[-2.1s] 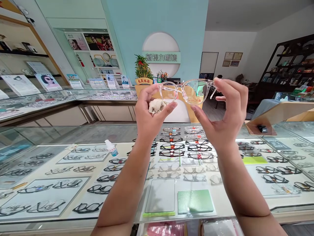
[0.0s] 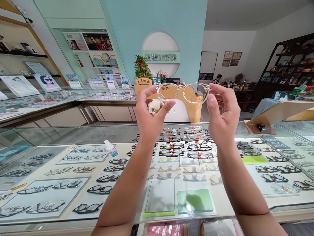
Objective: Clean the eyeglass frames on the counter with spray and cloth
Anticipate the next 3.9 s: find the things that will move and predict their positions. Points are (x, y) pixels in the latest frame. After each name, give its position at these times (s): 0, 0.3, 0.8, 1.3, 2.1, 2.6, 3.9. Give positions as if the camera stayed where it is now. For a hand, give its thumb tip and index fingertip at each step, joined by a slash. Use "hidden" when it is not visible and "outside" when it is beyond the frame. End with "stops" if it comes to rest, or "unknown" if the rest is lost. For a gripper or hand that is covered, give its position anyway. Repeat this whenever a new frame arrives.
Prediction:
clear pink eyeglasses: (183, 92) (184, 92) (186, 95) (187, 97) (189, 98) (190, 99) (190, 96)
beige cleaning cloth: (156, 106) (157, 107) (159, 110) (161, 112) (162, 112) (161, 114) (178, 124)
left hand: (176, 106)/(157, 88) (177, 106)/(157, 86) (180, 107)/(154, 85) (183, 109)/(156, 84) (186, 114)/(162, 86) (187, 110)/(163, 87) (179, 93)/(187, 105)
right hand: (210, 97)/(207, 87) (213, 97)/(209, 85) (219, 95)/(212, 88) (220, 93)/(213, 86) (221, 93)/(214, 88) (219, 92)/(213, 95) (193, 106)/(191, 104)

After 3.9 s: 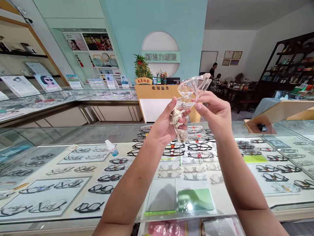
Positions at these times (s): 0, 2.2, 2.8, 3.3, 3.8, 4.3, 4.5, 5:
translucent gray eyeglasses: hidden hidden hidden (202, 147) (182, 137) (180, 139) stops
beige cleaning cloth: (179, 123) (176, 153) (168, 157) (147, 139) (157, 143) (167, 152) (170, 152) (171, 152)
left hand: (179, 93)/(187, 104) (182, 153)/(176, 156) (172, 170)/(167, 167) (135, 135)/(143, 132) (163, 137)/(158, 135) (177, 140)/(171, 144) (177, 137)/(174, 141) (178, 139)/(176, 140)

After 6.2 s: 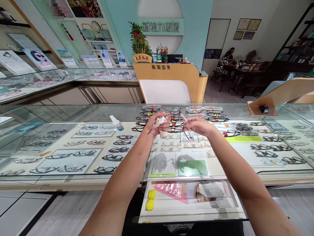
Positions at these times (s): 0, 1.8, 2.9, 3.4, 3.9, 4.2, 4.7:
translucent gray eyeglasses: (181, 125) (199, 106) (204, 105) (201, 106) (198, 108) (198, 108) (195, 109)
beige cleaning cloth: (160, 123) (117, 119) (137, 107) (159, 114) (165, 119) (169, 122) (171, 127)
small white spray bottle: (117, 123) (117, 124) (142, 111) (164, 112) (166, 110) (167, 110) (171, 116)
left hand: (167, 114)/(163, 118) (123, 106)/(108, 106) (140, 100)/(140, 99) (153, 97)/(159, 105) unknown
right hand: (185, 126)/(186, 125) (199, 106)/(200, 108) (205, 105)/(203, 106) (203, 106)/(203, 106) (199, 107)/(199, 108) (200, 107)/(200, 108) (198, 109)/(197, 109)

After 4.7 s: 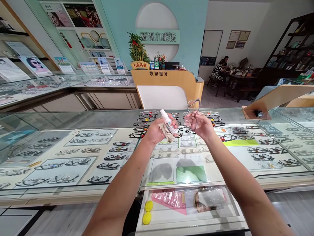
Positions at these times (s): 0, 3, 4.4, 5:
translucent gray eyeglasses: (192, 115) (198, 110) (184, 116) (183, 117)
beige cleaning cloth: (168, 133) hidden hidden (181, 133)
small white spray bottle: (168, 122) (125, 123) stops
right hand: (194, 115)/(194, 115) (199, 109)/(200, 111) (186, 118)/(187, 120) (185, 118)/(186, 120)

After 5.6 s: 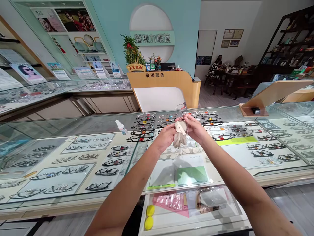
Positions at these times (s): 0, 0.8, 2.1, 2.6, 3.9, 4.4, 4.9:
beige cleaning cloth: (180, 133) (181, 133) (175, 134) (179, 134) (174, 133) (174, 133) (171, 128)
left hand: (182, 130)/(181, 128) (186, 131)/(185, 129) (180, 123)/(178, 120) (178, 124)/(182, 124) (176, 120)/(178, 121) (178, 122)/(178, 121) (166, 117)/(171, 120)
right hand: (184, 118)/(184, 120) (185, 116)/(185, 119) (179, 121)/(176, 121) (182, 119)/(179, 121) (180, 120)/(175, 123) (180, 121)/(176, 122) (185, 116)/(182, 118)

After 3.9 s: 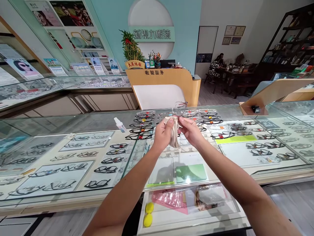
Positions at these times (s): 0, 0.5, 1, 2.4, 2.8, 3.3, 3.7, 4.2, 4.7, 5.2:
translucent gray eyeglasses: (179, 115) (179, 115) (182, 114) (175, 128) (178, 128) (175, 130) (180, 121) (184, 117) (184, 117) (179, 128)
beige cleaning cloth: (173, 131) (173, 132) (171, 126) (167, 127) (169, 127) (167, 128) (164, 127) (166, 142) (173, 149) (173, 149)
left hand: (175, 119)/(177, 120) (177, 121)/(178, 119) (166, 116)/(170, 119) (174, 120)/(171, 122) (174, 125)/(175, 122) (166, 116)/(169, 123) (158, 111)/(166, 115) (179, 131)/(179, 130) (174, 134)/(171, 135) (146, 157)/(148, 146)
right hand: (180, 118)/(175, 121) (179, 119)/(175, 120) (185, 114)/(182, 116) (173, 129)/(174, 133) (177, 126)/(178, 130) (173, 131)/(173, 133) (181, 122)/(181, 125) (186, 116)/(185, 120) (187, 117)/(185, 120) (183, 127)/(182, 131)

